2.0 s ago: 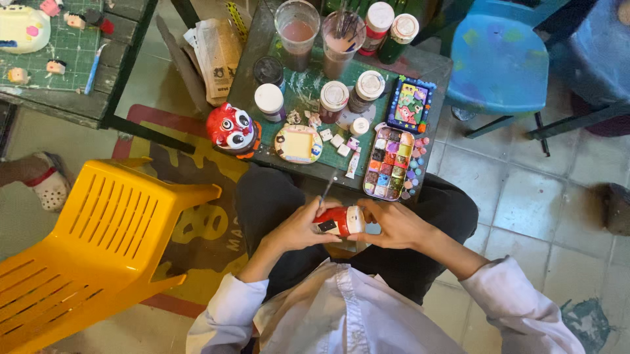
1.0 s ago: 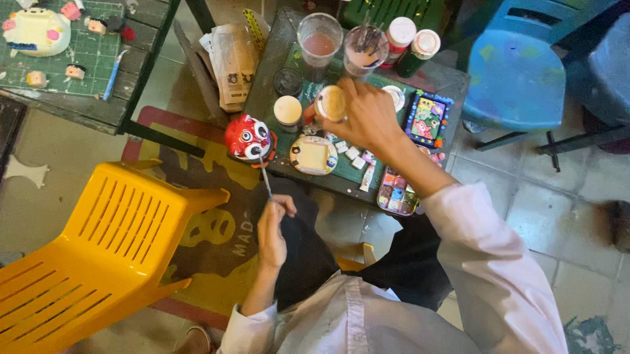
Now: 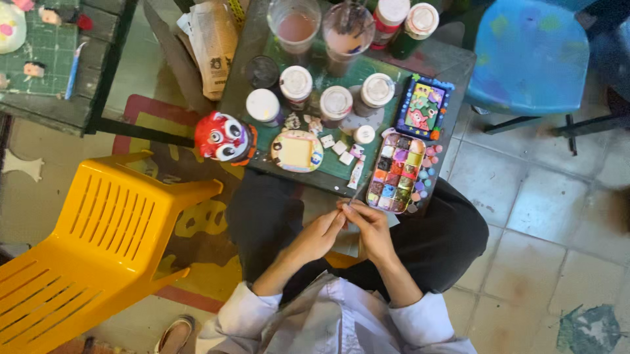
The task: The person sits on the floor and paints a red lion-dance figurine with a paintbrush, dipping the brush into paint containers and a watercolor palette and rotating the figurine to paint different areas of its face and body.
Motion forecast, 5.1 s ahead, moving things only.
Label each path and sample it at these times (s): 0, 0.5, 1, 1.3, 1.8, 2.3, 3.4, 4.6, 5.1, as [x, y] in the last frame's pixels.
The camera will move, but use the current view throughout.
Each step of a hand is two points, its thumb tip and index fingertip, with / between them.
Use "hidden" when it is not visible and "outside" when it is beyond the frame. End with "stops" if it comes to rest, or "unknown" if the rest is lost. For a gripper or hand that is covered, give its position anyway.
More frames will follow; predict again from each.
thin blue-handled paintbrush: [356, 195] [463, 160] [515, 179] [529, 187] [551, 201] hidden [412, 223] [384, 238] [375, 248]
blue paint jar with black lid: [263, 74] [261, 74] [254, 63] [248, 60] [253, 67] stops
crumpled paint-stained tissue: [312, 124] [312, 124] [312, 124] [312, 124] [312, 124] [312, 124] [349, 180] [332, 208] [340, 227]
left hand: [344, 215]/[347, 220] [265, 95]/[261, 59] [254, 41]/[233, 41] [262, 57]/[228, 29] [256, 65]/[238, 29] [348, 205]/[344, 196] [342, 192]/[340, 175] [330, 216]/[319, 183] [340, 233]/[326, 195]
right hand: [347, 208]/[340, 203] [453, 186]/[443, 176] [511, 203]/[496, 203] [574, 216]/[565, 215] [530, 198]/[526, 193] [530, 207]/[523, 204] [422, 237]/[410, 233] [398, 258]/[396, 252] [388, 261]/[391, 252]

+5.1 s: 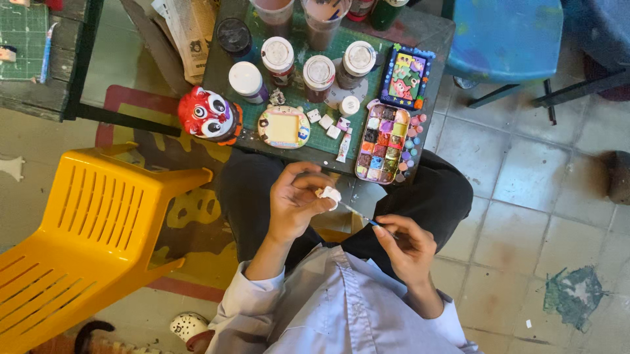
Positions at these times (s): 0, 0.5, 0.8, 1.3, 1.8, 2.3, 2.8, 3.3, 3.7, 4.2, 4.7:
red lion-dance figurine: [210, 116] [210, 116] [210, 116] [210, 116] [210, 116] [210, 116] [210, 116] [210, 116] [208, 115] [213, 134] [301, 169]
thin blue-handled paintbrush: [366, 218] [362, 216] [365, 221] [376, 216] [363, 214] [361, 214] [407, 190] [438, 178] [394, 193] [412, 188] [445, 206]
crumpled paint-stained tissue: [330, 197] [328, 195] [328, 199] [320, 188] [327, 195] [323, 188] [327, 116] [329, 104] stops
left hand: [331, 204]/[315, 167] [330, 198]/[307, 187] [331, 202]/[309, 192] [323, 195]/[302, 180] [330, 205]/[306, 180] [322, 194]/[306, 177] [329, 137]/[321, 129] [243, 146]/[176, 116] [247, 122]/[193, 94] [221, 168]/[224, 129] [315, 204]/[304, 164]
right hand: [379, 229]/[382, 221] [377, 228]/[375, 226] [380, 227]/[372, 234] [388, 231]/[386, 229] [381, 229]/[379, 227] [383, 234]/[383, 230] [419, 209]/[418, 206] [439, 200]/[427, 207] [403, 204]/[401, 200] [419, 197]/[423, 194] [476, 218]/[467, 213]

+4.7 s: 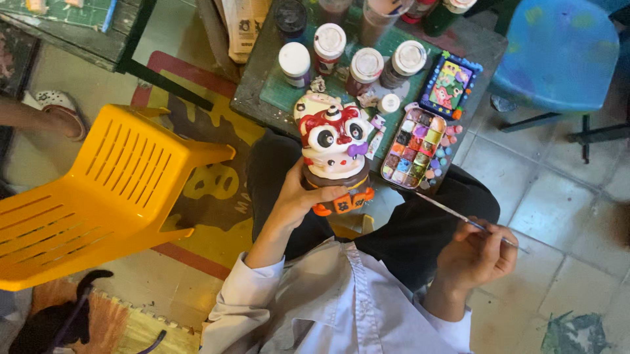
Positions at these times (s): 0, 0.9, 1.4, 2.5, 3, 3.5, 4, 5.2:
red lion-dance figurine: [335, 154] [348, 170] [348, 167] [345, 159] [344, 170] [344, 175] [344, 175] [326, 171]
thin blue-handled paintbrush: [468, 220] [433, 214] [414, 216] [434, 224] [465, 233] [457, 229] [458, 229] [447, 229]
left hand: [339, 193]/[334, 154] [362, 207]/[328, 161] [366, 203]/[320, 152] [351, 192]/[310, 145] [339, 203]/[339, 164] [334, 209]/[341, 170] [334, 210]/[342, 171] [326, 210]/[319, 153]
right hand: [498, 237]/[489, 231] [454, 218]/[450, 213] [437, 224]/[436, 217] [469, 230]/[454, 226] [509, 245]/[485, 240] [495, 238]/[477, 236] [496, 235]/[477, 235] [480, 228]/[469, 229]

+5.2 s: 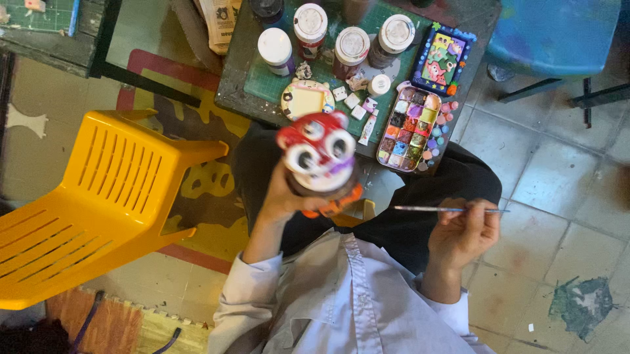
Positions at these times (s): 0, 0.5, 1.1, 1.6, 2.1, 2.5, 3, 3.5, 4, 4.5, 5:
red lion-dance figurine: [319, 162] [225, 86] [247, 88] [246, 88] [249, 89] [243, 83] stops
thin blue-handled paintbrush: [448, 209] [451, 174] [370, 41] [350, 38] [330, 35] [315, 33] [432, 156] [432, 182] [412, 174] [415, 170] [418, 166]
red paint jar: [310, 33] [310, 33] [310, 33] [311, 31] [313, 35] [315, 32] [356, 176] [357, 223] [323, 223] [329, 208] [326, 207]
white lid of the red paint jar: [310, 22] [310, 22] [310, 22] [310, 20] [310, 27] [312, 26] [359, 168] [369, 220] [354, 209] [353, 191] [361, 195]
left hand: [322, 202]/[311, 143] [262, 97]/[216, 64] [279, 103]/[223, 61] [284, 104]/[220, 53] [276, 117]/[209, 71] [264, 155]/[206, 130] [373, 195]/[358, 154] [356, 250]/[378, 218] [311, 227]/[347, 246] [324, 222]/[352, 218] [306, 218]/[336, 228]
right hand: [481, 207]/[470, 208] [450, 166]/[431, 165] [314, 52]/[322, 15] [298, 68]/[303, 36] [310, 59]/[318, 3] [312, 52]/outside [344, 190]/[370, 160] [375, 247]/[364, 204] [370, 216]/[356, 222] [386, 213]/[372, 147] [384, 213]/[369, 210]

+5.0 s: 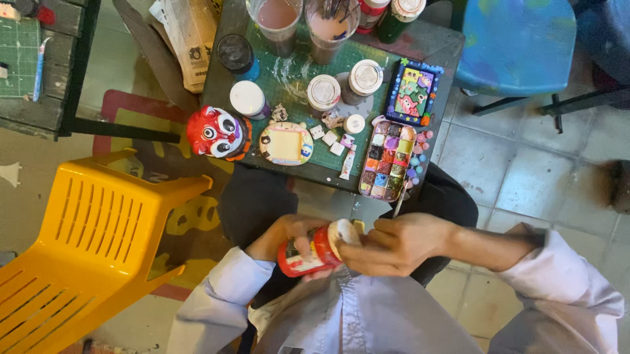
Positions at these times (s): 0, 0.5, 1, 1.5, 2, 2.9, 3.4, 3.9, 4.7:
red lion-dance figurine: [219, 134] [219, 134] [219, 134] [219, 134] [219, 134] [219, 134] [219, 134] [219, 134] [234, 170]
thin blue-handled paintbrush: [399, 204] [419, 215] [446, 230] [360, 196] [347, 195] [439, 201] [437, 204] [426, 200] [392, 214]
red paint jar: [311, 252] [334, 184] [339, 184] [343, 187] [343, 187] [334, 168] [333, 161] stops
white lid of the red paint jar: [345, 238] [371, 137] stops
left hand: [292, 265]/[324, 270] [351, 195]/[339, 167] [347, 190]/[340, 161] [348, 192]/[342, 163] [349, 192]/[343, 163] [355, 172]/[329, 147] [354, 168]/[315, 136] [242, 164]/[171, 136] [258, 202]/[243, 156]
right hand: [369, 251]/[354, 252] [373, 153]/[380, 118] [452, 231]/[426, 212] [368, 209]/[373, 200] [350, 204]/[354, 195] [491, 202]/[467, 209] [486, 205]/[460, 210] [470, 200]/[449, 205] [446, 229]/[421, 219]

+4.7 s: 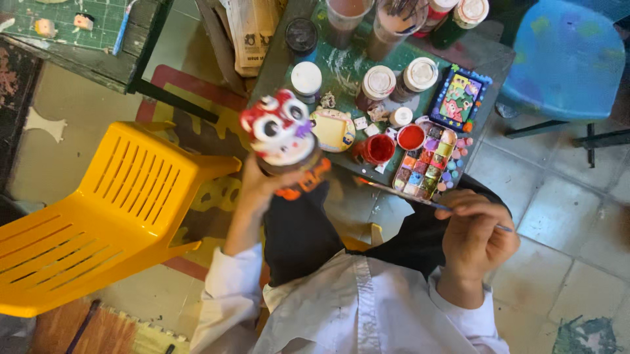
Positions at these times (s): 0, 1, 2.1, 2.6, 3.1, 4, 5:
red lion-dance figurine: [285, 143] [346, 197] [348, 195] [352, 202] [352, 204] [352, 198] [352, 198]
thin blue-handled paintbrush: [433, 205] [444, 265] [447, 277] [458, 270] [465, 261] [445, 279] [458, 274]
left hand: [299, 179]/[288, 135] [363, 238]/[342, 181] [370, 238]/[342, 180] [373, 241]/[324, 180] [373, 242]/[325, 180] [366, 239]/[349, 185] [368, 242]/[349, 184]
right hand: [490, 223]/[461, 213] [479, 286]/[461, 260] [482, 304]/[465, 272] [484, 289]/[468, 263] [497, 277]/[476, 256] [478, 315]/[458, 276] [487, 305]/[469, 271]

